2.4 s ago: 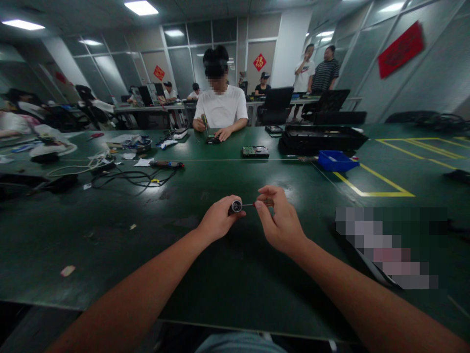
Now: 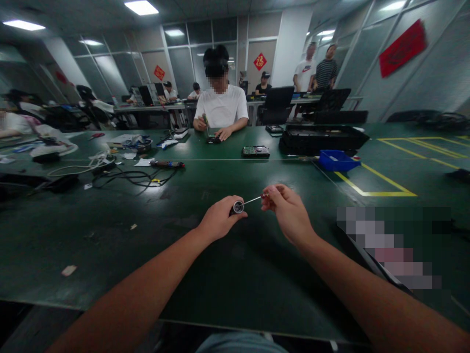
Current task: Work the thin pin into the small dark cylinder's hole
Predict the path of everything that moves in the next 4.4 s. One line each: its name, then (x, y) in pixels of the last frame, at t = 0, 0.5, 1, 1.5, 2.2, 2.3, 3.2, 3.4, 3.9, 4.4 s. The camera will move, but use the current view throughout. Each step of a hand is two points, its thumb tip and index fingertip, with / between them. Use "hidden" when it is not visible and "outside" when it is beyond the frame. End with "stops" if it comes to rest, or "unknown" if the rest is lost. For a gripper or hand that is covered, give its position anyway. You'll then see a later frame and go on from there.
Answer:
thin pin tool with red handle: (263, 196) (262, 196) (260, 198) (257, 206) (255, 204) (255, 205) (265, 194) (263, 196) (258, 201) (260, 196)
right hand: (270, 185)/(265, 193) (267, 188)/(263, 191) (261, 191)/(260, 195) (250, 206)/(260, 210) (254, 201)/(252, 200) (254, 203)/(251, 193) (274, 184)/(269, 189) (267, 188)/(264, 192) (256, 200)/(259, 201) (265, 189)/(261, 192)

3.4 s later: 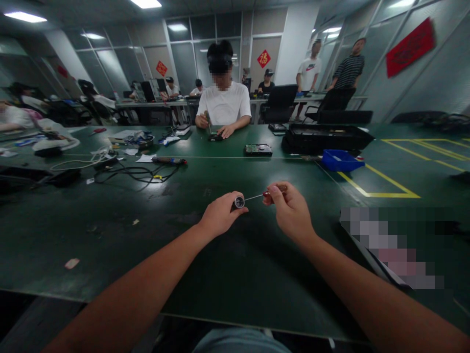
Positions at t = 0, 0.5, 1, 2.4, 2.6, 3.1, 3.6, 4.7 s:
thin pin tool with red handle: (266, 194) (261, 199) (264, 194) (260, 200) (259, 202) (270, 193) (261, 197) (266, 194)
right hand: (271, 186)/(267, 190) (260, 198)/(262, 199) (268, 187)/(264, 190) (260, 199)/(259, 199) (261, 199)/(258, 201) (277, 182)/(273, 188) (262, 191)/(263, 196) (274, 183)/(269, 190)

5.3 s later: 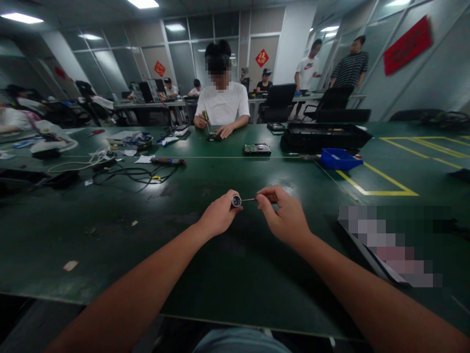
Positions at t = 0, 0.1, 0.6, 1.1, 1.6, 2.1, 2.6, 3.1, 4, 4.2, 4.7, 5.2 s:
small dark cylinder with silver rim: (235, 202) (234, 202) (234, 201) (236, 205) (237, 206) (236, 207) (237, 207) (242, 212) (243, 213) (243, 212) (235, 203) (237, 203)
thin pin tool with red handle: (258, 199) (256, 199) (270, 191) (262, 196) (270, 196) (260, 214) (260, 212) (261, 209) (261, 208) (260, 205) (264, 200) (261, 197)
small round connector insert: (236, 201) (236, 201) (235, 200) (239, 205) (249, 221) (253, 223) (248, 217) (245, 210) hidden hidden (237, 202) (239, 202)
left hand: (241, 208)/(239, 202) (239, 208)/(239, 203) (237, 205)/(240, 202) (238, 207)/(242, 204) (237, 209)/(241, 207) (238, 211)/(240, 206) (240, 211)/(242, 208) (246, 216)/(252, 209) (245, 217)/(252, 210) (247, 216)/(252, 209) (242, 208)/(244, 203) (243, 208)/(244, 203)
right hand: (259, 196)/(258, 195) (259, 198)/(256, 198) (278, 179)/(272, 186) (266, 189)/(262, 192) (265, 190)/(265, 197) (254, 218)/(255, 220) (250, 216)/(247, 216) (249, 210)/(247, 206) (249, 211)/(251, 208) (249, 207)/(252, 203) (260, 196)/(257, 199) (264, 193)/(259, 189)

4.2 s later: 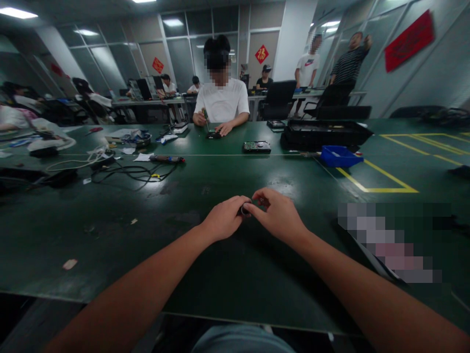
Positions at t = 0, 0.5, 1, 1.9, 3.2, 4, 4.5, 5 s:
small dark cylinder with silver rim: (242, 210) (235, 201) stops
thin pin tool with red handle: (260, 203) (264, 197) (261, 195) (261, 195) (259, 200) (266, 193) (263, 195) (260, 199)
left hand: (247, 214)/(252, 206) (241, 206)/(244, 200) stops
right hand: (249, 205)/(252, 201) (260, 193)/(256, 197) (264, 191)/(259, 187) (261, 198)/(257, 184) (258, 198)/(255, 183) (275, 179)/(268, 188) (263, 189)/(263, 192) (258, 198)/(256, 187)

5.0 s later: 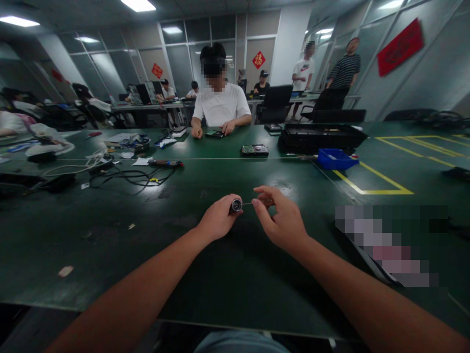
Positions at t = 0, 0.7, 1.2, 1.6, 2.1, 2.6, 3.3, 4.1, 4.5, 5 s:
thin pin tool with red handle: (256, 203) (258, 202) (258, 203) (263, 196) (261, 196) (259, 198) (257, 201) (257, 202) (257, 202) (264, 198)
right hand: (255, 202)/(253, 191) (256, 200)/(254, 184) (259, 198)/(255, 185) (271, 183)/(265, 191) (268, 187)/(264, 190) (261, 192)/(259, 194) (258, 199)/(257, 196) (257, 199)/(253, 193) (258, 200)/(256, 186) (271, 183)/(267, 191)

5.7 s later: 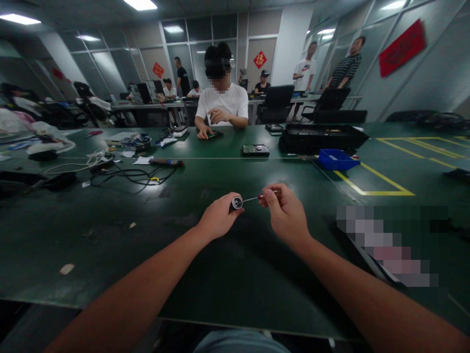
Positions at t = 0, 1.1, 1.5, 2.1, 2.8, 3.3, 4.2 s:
right hand: (267, 190)/(263, 191) (258, 200)/(256, 195) (258, 197)/(259, 186) (262, 194)/(261, 191) (268, 186)/(265, 191) (261, 193)/(258, 194) (261, 194)/(259, 195)

